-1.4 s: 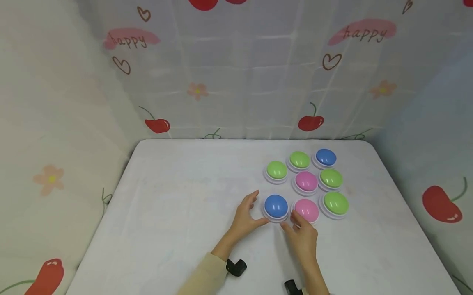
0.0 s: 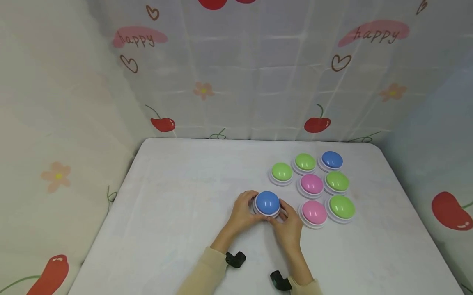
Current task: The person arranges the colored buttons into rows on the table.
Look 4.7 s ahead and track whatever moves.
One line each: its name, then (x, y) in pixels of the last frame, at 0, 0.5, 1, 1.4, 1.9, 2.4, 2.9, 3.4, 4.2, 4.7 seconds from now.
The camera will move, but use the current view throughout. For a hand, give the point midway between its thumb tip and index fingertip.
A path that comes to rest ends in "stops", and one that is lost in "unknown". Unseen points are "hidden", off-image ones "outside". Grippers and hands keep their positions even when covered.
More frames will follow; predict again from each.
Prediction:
blue dome button: (267, 204) (228, 176) (209, 166) (207, 167) (207, 169) stops
left hand: (266, 206) (228, 179) (207, 168) (205, 169) (204, 172) (204, 173) (204, 174) (226, 169) (275, 174) (278, 178)
right hand: (276, 208) (238, 180) (219, 169) (218, 169) (219, 171) (219, 174) (219, 174) (249, 174) (290, 179) (287, 178)

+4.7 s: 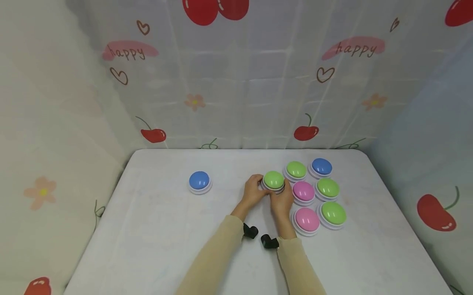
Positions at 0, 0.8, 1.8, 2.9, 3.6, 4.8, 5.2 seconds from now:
green dome button: (273, 181) (239, 176) (227, 178) stops
left hand: (270, 185) (237, 180) (223, 184) (222, 186) (222, 186) (260, 198) (286, 212)
right hand: (280, 185) (247, 178) (235, 180) (234, 181) (234, 181) (278, 205) (317, 222)

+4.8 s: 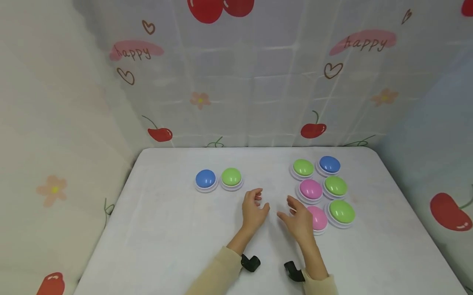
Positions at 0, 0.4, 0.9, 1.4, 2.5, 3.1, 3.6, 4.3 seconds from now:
light pink dome button: (315, 220) (315, 220) (314, 220) (312, 219) (267, 176) (260, 176) (255, 177) (255, 177)
left hand: (267, 197) (293, 211) (305, 221) (303, 220) (260, 181) (256, 183) (253, 184) (252, 187)
right hand: (285, 204) (325, 221) (324, 226) (319, 225) (273, 180) (266, 180) stops

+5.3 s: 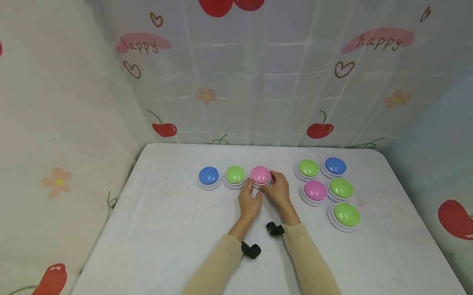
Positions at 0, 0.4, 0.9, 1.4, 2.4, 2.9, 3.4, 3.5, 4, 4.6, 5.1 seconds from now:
magenta dome button: (315, 192) (315, 192) (315, 192) (315, 191) (295, 179) (289, 177) stops
left hand: (257, 185) (257, 186) (291, 188) (307, 192) (290, 185) (285, 186) stops
right hand: (267, 179) (274, 180) (312, 197) (322, 198) (301, 183) (296, 180) stops

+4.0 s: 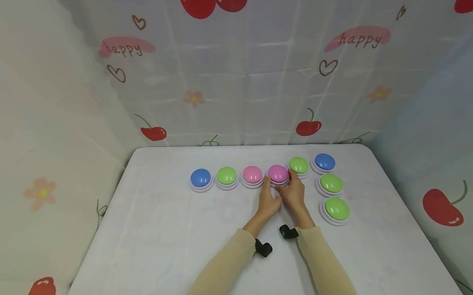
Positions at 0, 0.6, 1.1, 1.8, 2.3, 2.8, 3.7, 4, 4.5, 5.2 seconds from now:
green dome button: (336, 210) (336, 210) (336, 210) (336, 210) (336, 210) (336, 210) (334, 210) (320, 206) (273, 199) (209, 199)
left hand: (276, 187) (276, 187) (276, 187) (273, 190) (297, 196) (321, 206) (323, 209) (306, 202) (262, 195) (195, 198)
right hand: (285, 177) (286, 177) (286, 177) (289, 179) (324, 189) (355, 207) (342, 215) (326, 212) (280, 202) (215, 202)

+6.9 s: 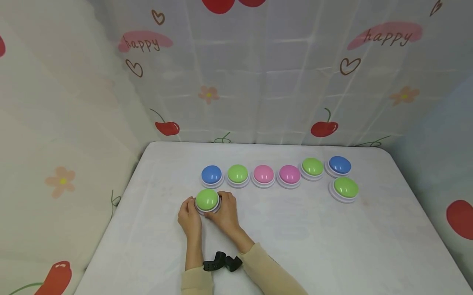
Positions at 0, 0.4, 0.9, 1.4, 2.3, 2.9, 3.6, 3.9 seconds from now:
green dome button: (345, 188) (345, 188) (345, 188) (345, 188) (345, 188) (346, 189) (333, 194) (317, 195)
left hand: (193, 199) (193, 199) (191, 199) (253, 191) (327, 194) (329, 196) (321, 192) (306, 194)
right hand: (213, 204) (215, 202) (229, 204) (292, 198) (355, 193) (352, 191) (338, 195) (322, 196)

